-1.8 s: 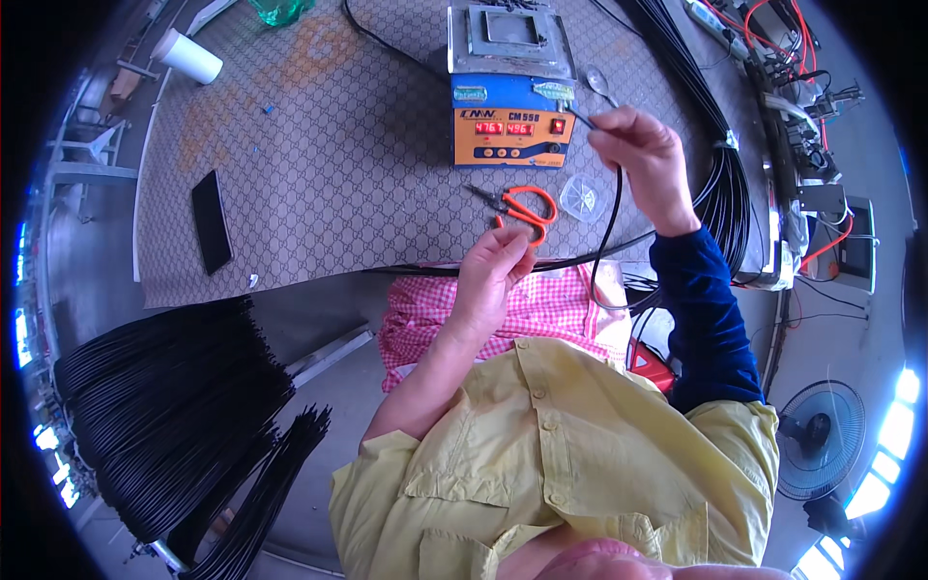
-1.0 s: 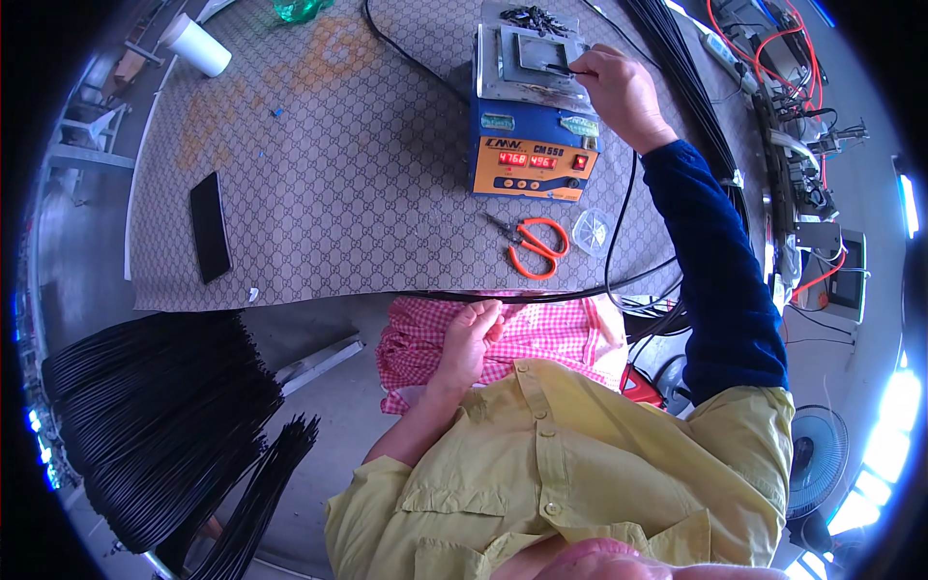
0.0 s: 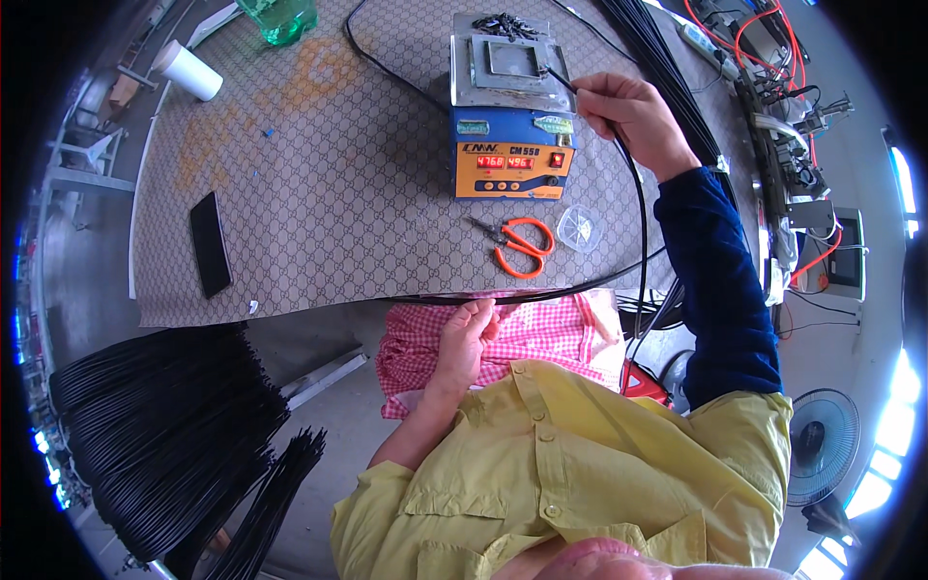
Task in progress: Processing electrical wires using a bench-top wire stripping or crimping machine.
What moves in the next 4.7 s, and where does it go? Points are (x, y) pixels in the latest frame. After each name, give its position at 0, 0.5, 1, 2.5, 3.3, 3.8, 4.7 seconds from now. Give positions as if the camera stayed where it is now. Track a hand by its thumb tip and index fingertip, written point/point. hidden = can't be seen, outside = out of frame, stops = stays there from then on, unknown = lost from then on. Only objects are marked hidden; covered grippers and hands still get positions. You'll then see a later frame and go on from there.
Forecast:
black cable: (642, 217) (673, 298) (633, 357) hidden hidden hidden hidden
black cable: (568, 291) (565, 292) (555, 309) (591, 391) (594, 397) (565, 387) (580, 396)
left hand: (486, 307)/(491, 306) (486, 302)/(493, 306) (482, 317)/(488, 327) (497, 345)/(522, 333) (509, 328)/(518, 319) (525, 319)/(535, 301) (510, 302)/(530, 318)
right hand: (584, 93)/(572, 88) (652, 251)/(645, 245) (654, 382)/(655, 376) (536, 340)/(535, 334) (550, 348)/(543, 349) (544, 335)/(538, 331) (560, 343)/(545, 351)

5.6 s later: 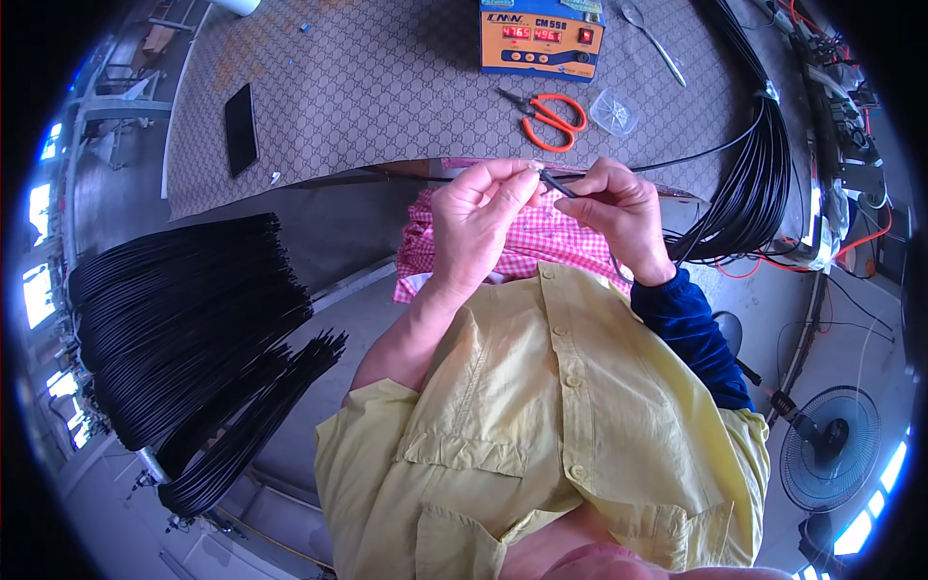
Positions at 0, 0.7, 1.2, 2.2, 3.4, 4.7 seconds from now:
black cable: (616, 270) (633, 269) (598, 246) (604, 255) (706, 230) (710, 200)
left hand: (528, 176)/(535, 166) (531, 162)/(534, 164) (540, 149)/(546, 142) (518, 132)/(540, 143) (537, 195)/(548, 188) (531, 205)/(537, 203)
right hand: (566, 203)/(574, 197) (586, 195)/(588, 182) (572, 184)/(569, 185) (577, 182)/(577, 179) (667, 118)/(669, 120) (668, 103)/(658, 93)

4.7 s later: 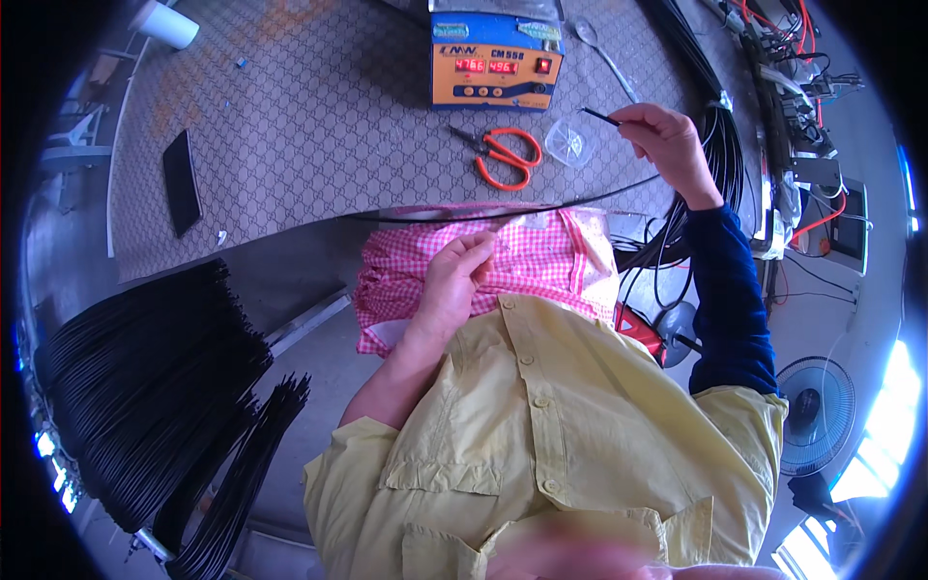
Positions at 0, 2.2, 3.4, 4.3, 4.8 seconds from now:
black cable: (668, 225) (650, 134) (634, 121) (635, 121) (641, 125)
right hand: (624, 130)/(614, 119) outside outside outside outside

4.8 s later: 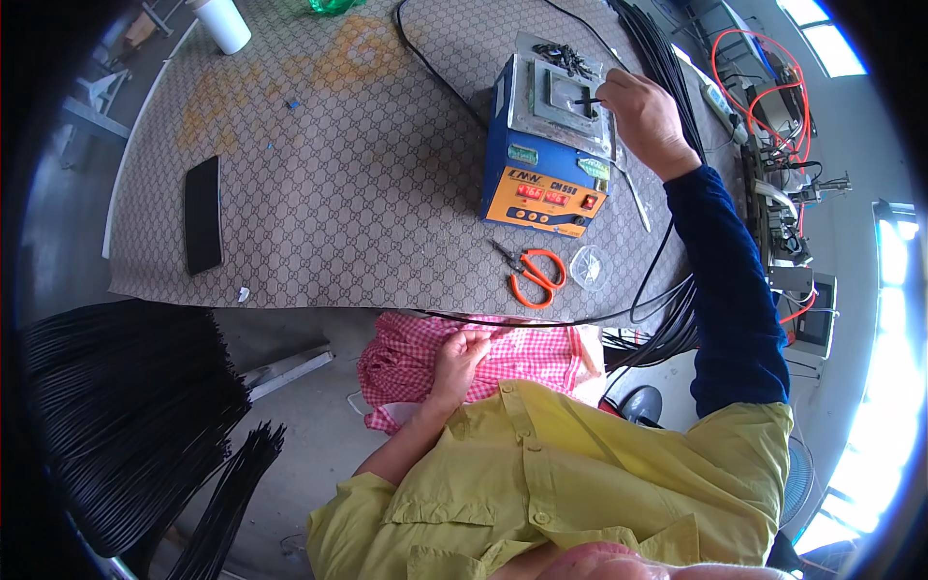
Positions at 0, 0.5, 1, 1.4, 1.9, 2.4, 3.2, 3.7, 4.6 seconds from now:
black cable: (655, 261) (648, 261) (639, 252) (653, 253) (658, 250) (651, 243) (628, 284) (623, 277) (623, 257)
left hand: (486, 341)/(490, 339) (488, 341)/(490, 338) (488, 342)/(489, 340) (488, 341)/(490, 339) (487, 341)/(489, 338) (488, 345)/(489, 341) (519, 341)/(519, 328) (490, 352)/(490, 342) (464, 354)/(463, 349)
right hand: (618, 100)/(608, 97) (617, 103)/(619, 98) (621, 110)/(623, 103) (616, 101)/(619, 98) (608, 93)/(608, 89) (625, 110)/(621, 100) (648, 202)/(650, 193) (639, 178)/(642, 170) (608, 112)/(607, 110)

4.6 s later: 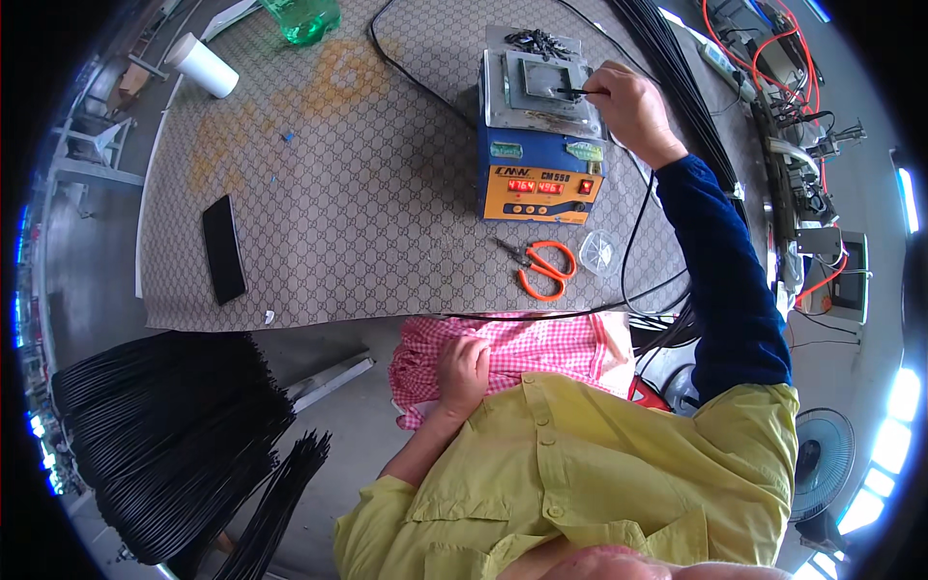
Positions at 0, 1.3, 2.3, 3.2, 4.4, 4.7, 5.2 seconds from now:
black cable: (632, 239) (637, 305) (630, 364) (623, 380) (619, 380) stops
left hand: (488, 351)/(486, 346) (528, 291)/(530, 275) (566, 264)/(582, 254) (572, 272)/(597, 271) (566, 267)/(585, 286) (565, 268)/(582, 291) (561, 275)/(579, 293)
right hand: (594, 91)/(592, 89) (622, 207)/(623, 194) (610, 268)/(605, 260) (620, 295)/(600, 292) (604, 299)/(588, 299) stops

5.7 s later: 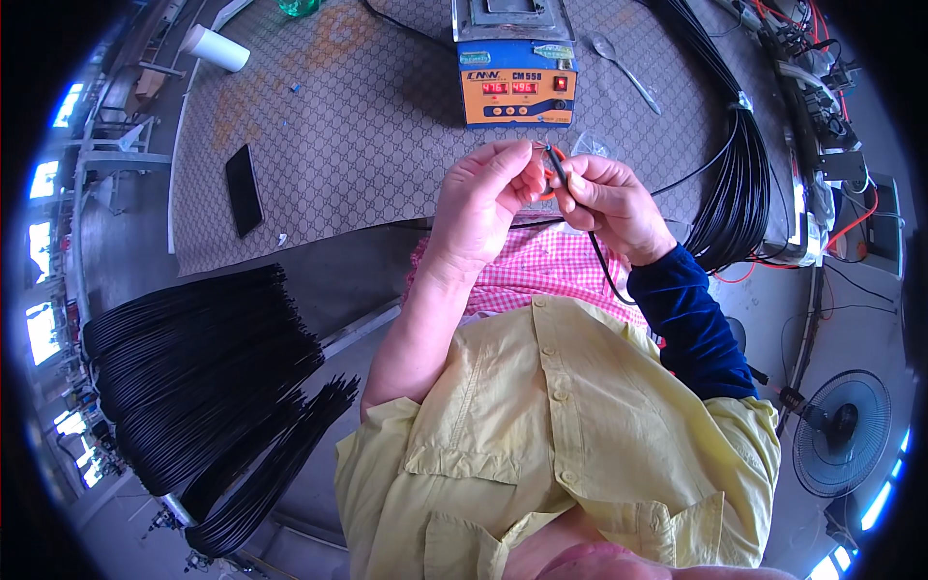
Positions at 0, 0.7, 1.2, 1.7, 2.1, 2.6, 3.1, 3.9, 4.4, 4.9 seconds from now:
black cable: (600, 258) (604, 277) (584, 266) (572, 273) (570, 274) (570, 271) (571, 269) (570, 274) (585, 274) (600, 278)
left hand: (516, 145)/(535, 155) (510, 156)/(526, 152) (523, 163)/(532, 164) (540, 185)/(546, 184) (540, 183)/(546, 182) (531, 180)/(533, 174) (532, 181)/(533, 171) (535, 182)/(533, 179) (503, 170)/(513, 167) (500, 181)/(518, 183)
right hand: (576, 175)/(558, 179) (568, 176)/(555, 173) (560, 193)/(558, 180) (558, 200)/(558, 177) (562, 188)/(564, 175) (563, 180)/(561, 165) (561, 179)/(560, 170) (556, 187)/(555, 185) (542, 214)/(546, 200) (553, 216)/(554, 204)

